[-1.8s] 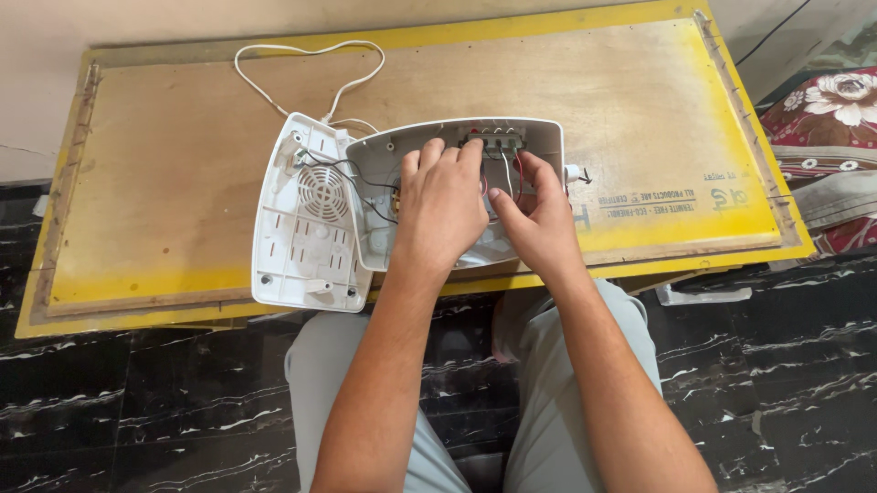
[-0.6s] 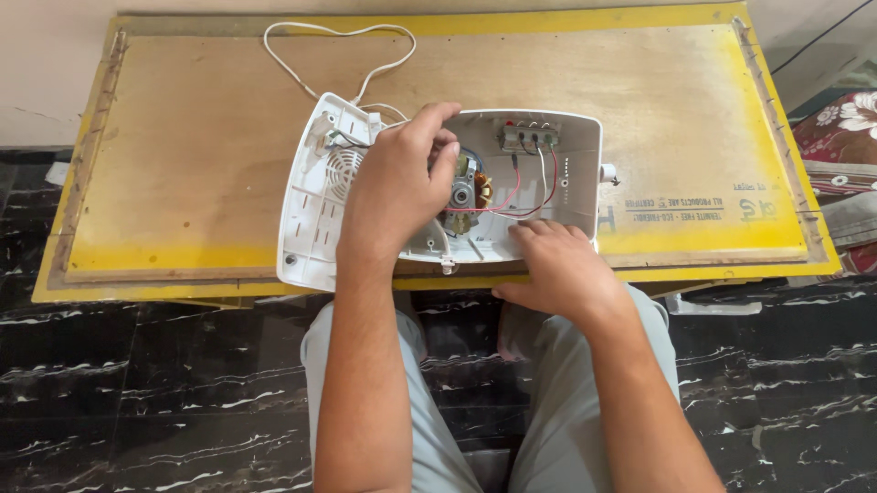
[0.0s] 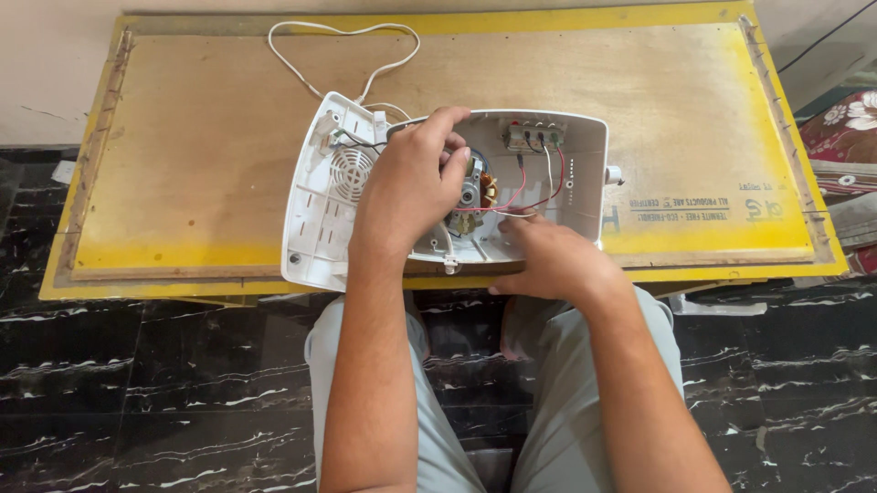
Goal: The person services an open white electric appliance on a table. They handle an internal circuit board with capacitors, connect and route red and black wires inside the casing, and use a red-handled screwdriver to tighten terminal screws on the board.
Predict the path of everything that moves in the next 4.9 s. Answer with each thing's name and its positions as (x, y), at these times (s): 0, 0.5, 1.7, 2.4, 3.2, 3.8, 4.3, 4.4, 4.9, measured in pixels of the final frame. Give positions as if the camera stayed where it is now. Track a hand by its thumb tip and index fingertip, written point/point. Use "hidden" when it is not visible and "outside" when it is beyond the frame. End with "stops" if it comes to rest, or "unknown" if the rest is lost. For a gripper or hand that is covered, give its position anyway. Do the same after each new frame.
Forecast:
right hand: (500, 293)/(508, 228) (510, 301)/(514, 207) (502, 278)/(508, 200) (509, 284)/(509, 220) (499, 296)/(502, 228) (499, 295)/(495, 226) (486, 304)/(492, 238) (484, 302)/(491, 239) (504, 279)/(503, 248)

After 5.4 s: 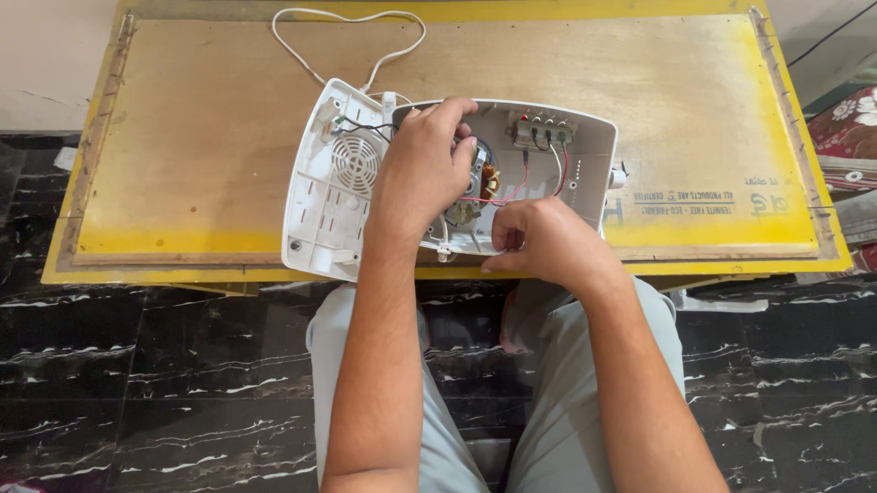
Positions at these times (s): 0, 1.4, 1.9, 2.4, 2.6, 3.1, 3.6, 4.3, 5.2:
left hand: (468, 141)/(472, 110) (618, 476)/(637, 484) (516, 130)/(535, 69) (519, 144)/(522, 106) (521, 139)/(522, 106) (523, 138)/(520, 108) stops
right hand: (489, 271)/(507, 245) (618, 145)/(623, 131) (618, 138)/(623, 125) (572, 166)/(576, 156) (564, 173)/(567, 161) (558, 163)/(558, 152) (558, 166)/(560, 152) (635, 138)/(635, 129) (632, 137)/(640, 129)

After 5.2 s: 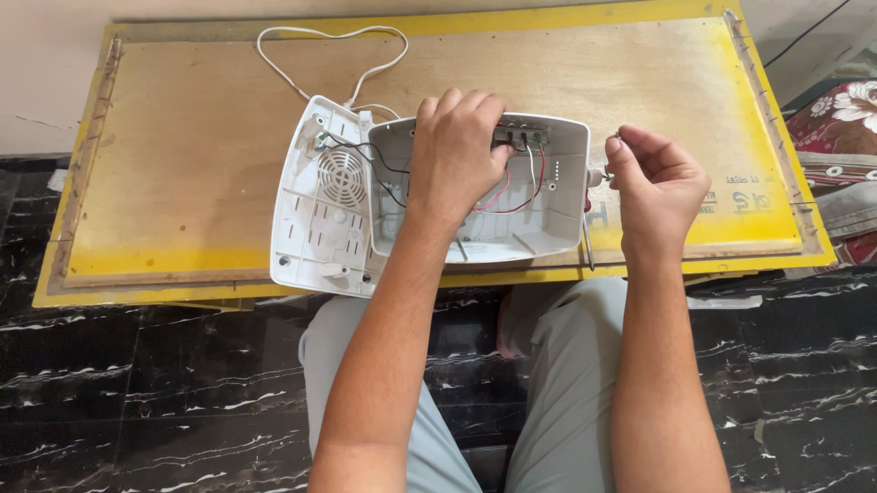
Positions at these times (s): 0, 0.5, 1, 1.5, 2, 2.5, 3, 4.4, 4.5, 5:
right hand: (613, 141)/(620, 133) (575, 152)/(583, 145) (563, 158)/(559, 142) (560, 156)/(558, 142) (553, 152)/(558, 140) (553, 150)/(559, 141) (550, 153)/(555, 141) (544, 157)/(556, 142) stops

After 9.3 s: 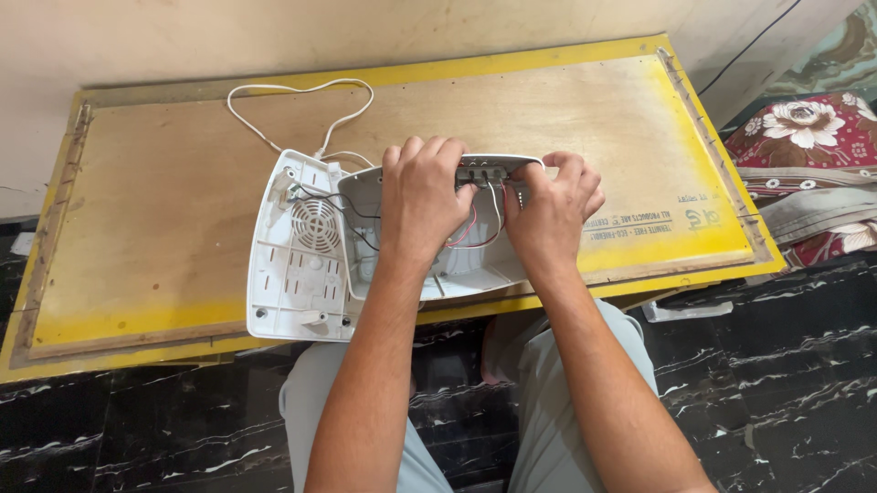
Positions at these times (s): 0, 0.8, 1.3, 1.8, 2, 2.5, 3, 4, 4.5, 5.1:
right hand: (509, 193)/(518, 180) (512, 186)/(513, 176) (510, 190)/(516, 178) (508, 188)/(514, 176) (509, 186)/(514, 177) (509, 186)/(514, 177) (509, 188)/(514, 177) (508, 187)/(515, 176) (545, 180)/(539, 175) (478, 334)/(453, 286)

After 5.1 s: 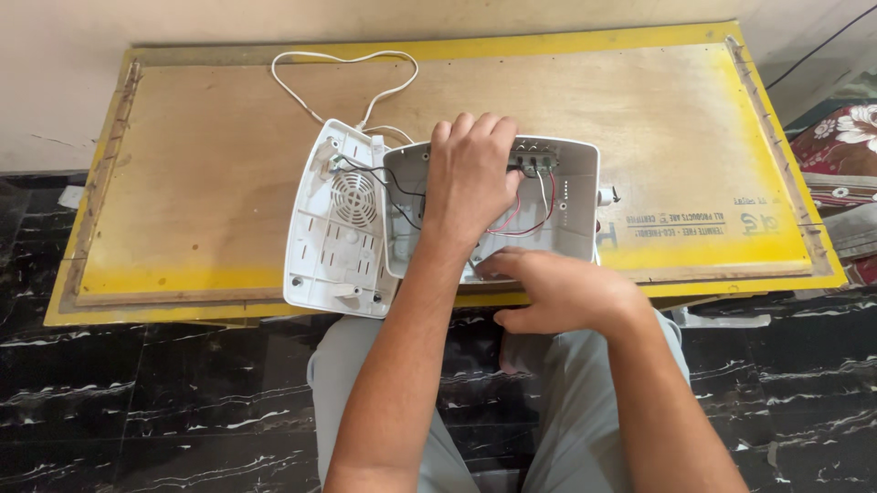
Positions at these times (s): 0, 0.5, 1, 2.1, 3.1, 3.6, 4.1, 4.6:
left hand: (521, 175)/(511, 139) (521, 171)/(516, 136) (518, 171)/(515, 135) (520, 170)/(512, 137) (518, 174)/(516, 133) (530, 149)/(529, 120) (552, 171)/(547, 151) (479, 136)/(483, 126)
right hand: (508, 323)/(485, 272) (493, 312)/(476, 248) (482, 317)/(470, 262) (480, 293)/(498, 279) (507, 253)/(509, 242) (570, 157)/(592, 136) (542, 177)/(558, 144) (610, 172)/(618, 162)

